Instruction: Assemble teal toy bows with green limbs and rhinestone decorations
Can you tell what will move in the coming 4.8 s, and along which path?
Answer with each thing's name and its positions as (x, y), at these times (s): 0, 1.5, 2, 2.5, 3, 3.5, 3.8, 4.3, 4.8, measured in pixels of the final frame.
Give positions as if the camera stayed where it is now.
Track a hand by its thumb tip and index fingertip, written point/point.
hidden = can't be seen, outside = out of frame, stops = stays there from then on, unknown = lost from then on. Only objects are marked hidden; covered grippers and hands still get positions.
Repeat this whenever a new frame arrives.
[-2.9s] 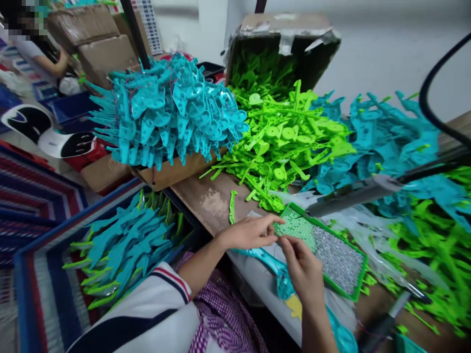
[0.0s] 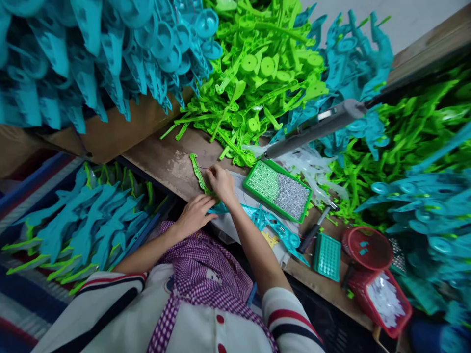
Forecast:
left hand: (216, 216)/(220, 202) (198, 164)/(199, 165) (198, 168)/(197, 166) (196, 170)/(198, 169) (195, 165)/(201, 166) (196, 168)/(197, 167) stops
right hand: (207, 171)/(208, 172) (200, 169)/(198, 169) (201, 167)/(200, 167) (199, 169)/(200, 172) (199, 166)/(199, 170) (196, 168)/(200, 169) (203, 166)/(203, 170) (196, 177)/(196, 175) (203, 180)/(201, 179)

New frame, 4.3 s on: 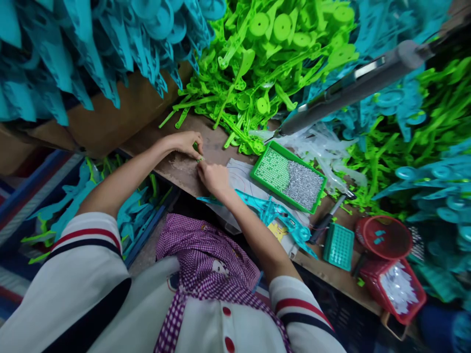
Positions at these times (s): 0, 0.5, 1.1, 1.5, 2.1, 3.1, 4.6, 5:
green bow limb: (201, 161) (206, 172) (207, 173) (206, 174) (206, 173) (207, 175) (201, 164) (208, 179)
left hand: (199, 159)/(199, 155) (200, 159)/(200, 156) (201, 159)/(201, 155) (202, 159)/(201, 156) (201, 159)/(201, 156) (202, 159)/(202, 154) (205, 177)/(207, 180) (211, 177)/(207, 178)
right hand: (200, 168)/(200, 166) (207, 171)/(205, 170) (208, 173)/(209, 178) (212, 176)/(209, 178) (213, 176)/(211, 179) (214, 176)/(214, 177) (212, 184)/(210, 185) (219, 192)/(211, 187)

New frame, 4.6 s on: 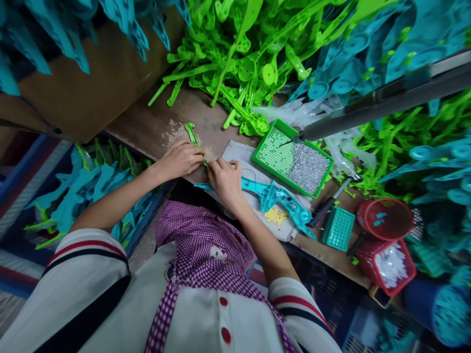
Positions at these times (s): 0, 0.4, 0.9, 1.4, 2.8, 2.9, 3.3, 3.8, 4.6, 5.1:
green bow limb: (197, 147) (205, 163) (207, 164) (204, 157) (202, 147) stops
teal bow body: (268, 196) (268, 196) (268, 196) (275, 196) (281, 197) (280, 197) (281, 198) (281, 196) (277, 195) (275, 196)
left hand: (202, 162)/(204, 164) (208, 161)/(204, 163) (208, 161)/(203, 161) (203, 163)/(219, 169) (212, 173)/(227, 180) stops
right hand: (209, 169)/(208, 170) (217, 177)/(209, 173) (227, 178)/(216, 174) (236, 183)/(226, 176) (241, 178)/(237, 172) (242, 178)/(237, 172) (239, 177)/(237, 175) (237, 180)/(233, 179) (239, 178)/(238, 180) (252, 183)/(247, 183)

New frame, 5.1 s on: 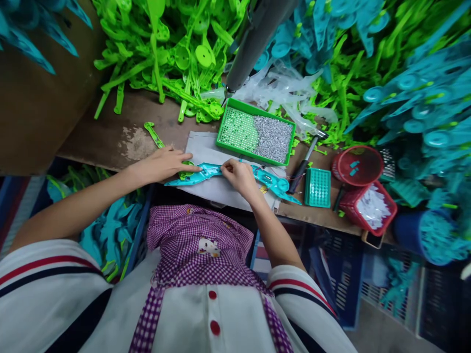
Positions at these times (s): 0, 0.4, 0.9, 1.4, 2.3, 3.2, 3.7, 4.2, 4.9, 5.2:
green bow limb: (162, 146) (162, 146) (162, 146) (173, 158) (175, 152) (180, 157) (178, 156) (177, 152) (179, 155) (180, 157)
left hand: (180, 170)/(200, 170) (179, 170)/(200, 170) (177, 166)/(199, 160) (140, 132)/(136, 123) (171, 150)/(176, 145) (172, 150)/(174, 149) (172, 151)/(176, 144) (166, 154)/(168, 153) (175, 158)/(178, 162) (175, 157)/(179, 160)
right hand: (222, 168)/(219, 169) (225, 166)/(224, 171) (228, 167)/(228, 169) (185, 178)/(187, 162) (178, 155)/(177, 155) (180, 157)/(179, 155) (182, 164)/(179, 156) (184, 163)/(181, 158) stops

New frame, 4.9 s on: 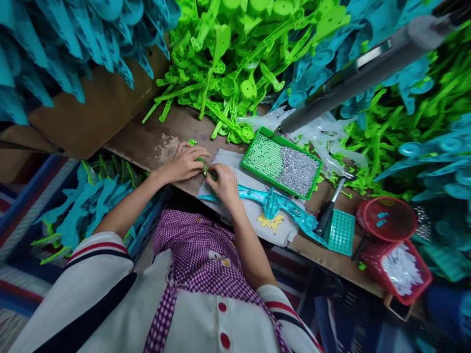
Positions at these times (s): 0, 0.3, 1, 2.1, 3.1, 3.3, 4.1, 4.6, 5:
translucent white limb blade: hidden hidden hidden hidden hidden hidden (176, 167) (181, 165) (202, 168)
left hand: (200, 169)/(202, 173) (201, 168)/(203, 171) (202, 166)/(204, 166) (196, 150)/(201, 147) (265, 118)/(269, 114) (274, 98)/(271, 91) (192, 181)/(176, 164) (186, 170)/(177, 167) (210, 169)/(196, 166)
right hand: (207, 173)/(205, 171) (207, 173)/(205, 172) (207, 173)/(204, 168) (206, 175)/(202, 170) (276, 215)/(264, 213) (264, 207)/(252, 208) (231, 176)/(226, 175) (225, 185)/(221, 179) (225, 187)/(221, 180)

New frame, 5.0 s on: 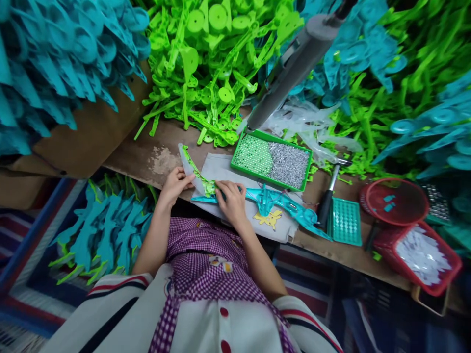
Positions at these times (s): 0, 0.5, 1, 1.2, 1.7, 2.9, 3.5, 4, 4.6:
green bow limb cover: hidden hidden hidden hidden hidden (218, 139) (215, 142) (206, 133) (203, 144)
left hand: (199, 173)/(187, 172) (199, 175)/(187, 175) (199, 175)/(187, 175) (197, 176)/(186, 173) (191, 174)/(187, 167) (207, 135)/(220, 136) (216, 132)/(229, 136) (184, 120)/(179, 113) (175, 131)/(178, 135)
right hand: (216, 189)/(212, 182) (216, 191)/(212, 183) (216, 190)/(212, 183) (216, 190)/(212, 183) (216, 191)/(213, 184) (235, 188)/(228, 184) (218, 196)/(211, 193) (213, 203)/(206, 201) (206, 203)/(199, 204)

